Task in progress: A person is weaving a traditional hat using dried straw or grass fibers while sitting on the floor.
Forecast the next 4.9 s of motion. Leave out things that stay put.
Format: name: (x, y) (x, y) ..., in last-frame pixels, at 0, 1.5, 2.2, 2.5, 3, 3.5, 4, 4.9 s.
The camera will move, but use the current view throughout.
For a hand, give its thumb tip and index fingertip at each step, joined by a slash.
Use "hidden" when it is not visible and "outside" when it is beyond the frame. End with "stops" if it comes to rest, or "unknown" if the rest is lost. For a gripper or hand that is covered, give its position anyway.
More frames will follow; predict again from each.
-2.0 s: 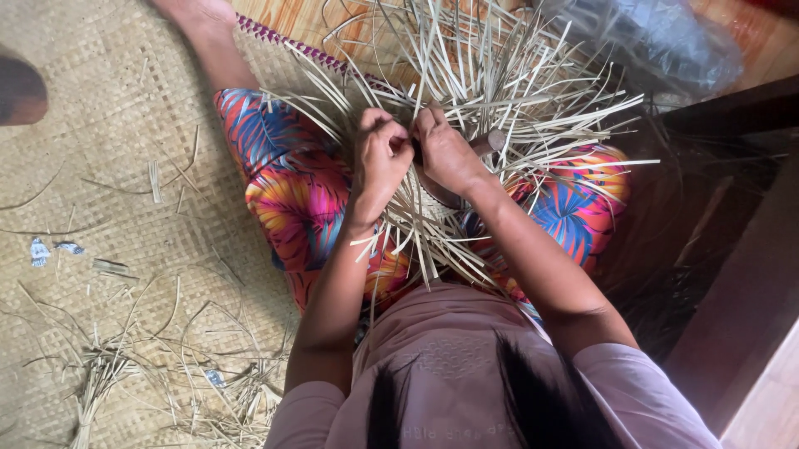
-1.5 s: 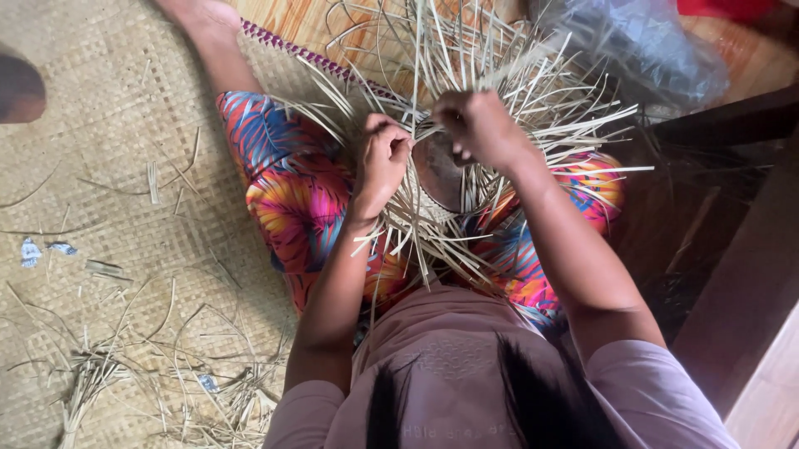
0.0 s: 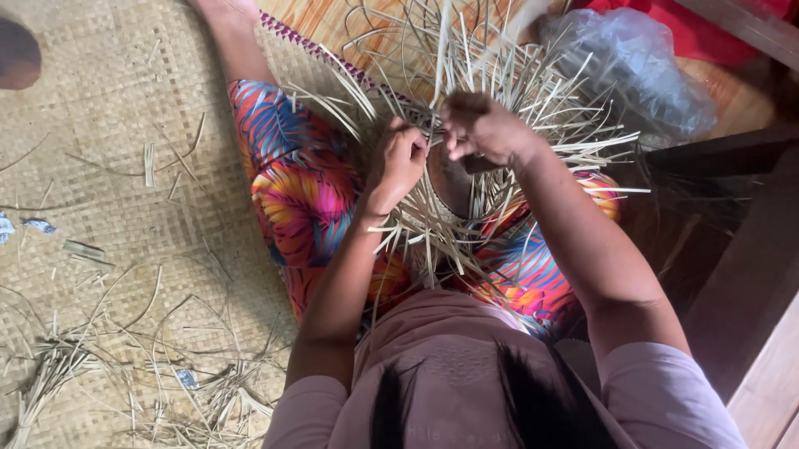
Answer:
left hand: (425, 152)/(423, 151) (431, 157)/(426, 151) (427, 154)/(422, 149) (426, 160)/(424, 142) (434, 163)/(428, 153) (433, 155)/(429, 154) (431, 153)/(426, 153) (426, 136)/(424, 134)
right hand: (442, 119)/(439, 121) (445, 134)/(443, 130) (426, 153)/(437, 151) (425, 159)/(439, 154) (432, 154)/(440, 160) (446, 110)/(452, 120) (436, 150)/(437, 153) (436, 148)/(430, 146)

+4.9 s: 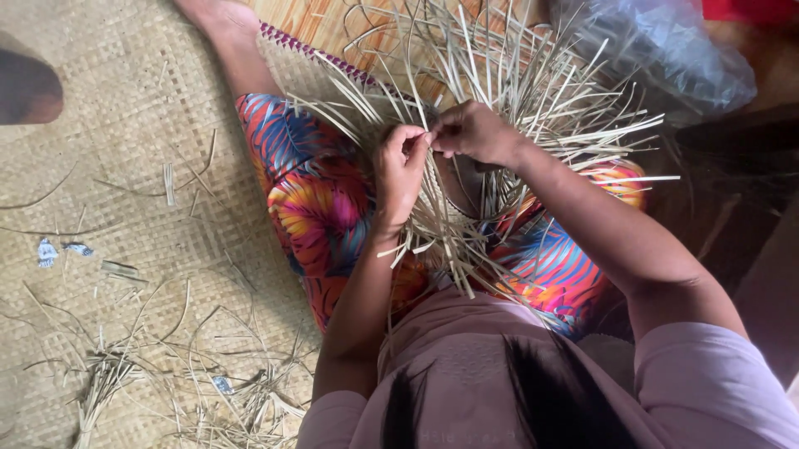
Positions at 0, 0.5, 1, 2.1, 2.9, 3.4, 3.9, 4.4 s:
left hand: (426, 136)/(425, 133) (425, 141)/(423, 133) (434, 156)/(419, 140) (418, 145)/(416, 143) (422, 148)/(412, 139) (434, 163)/(425, 161) (410, 154)/(404, 142) (420, 138)/(413, 142)
right hand: (438, 146)/(433, 145) (435, 148)/(434, 143) (441, 132)/(440, 127) (442, 67)/(478, 40) (426, 142)/(426, 138) (373, 165)/(364, 165) (407, 119)/(389, 117) (464, 115)/(459, 119)

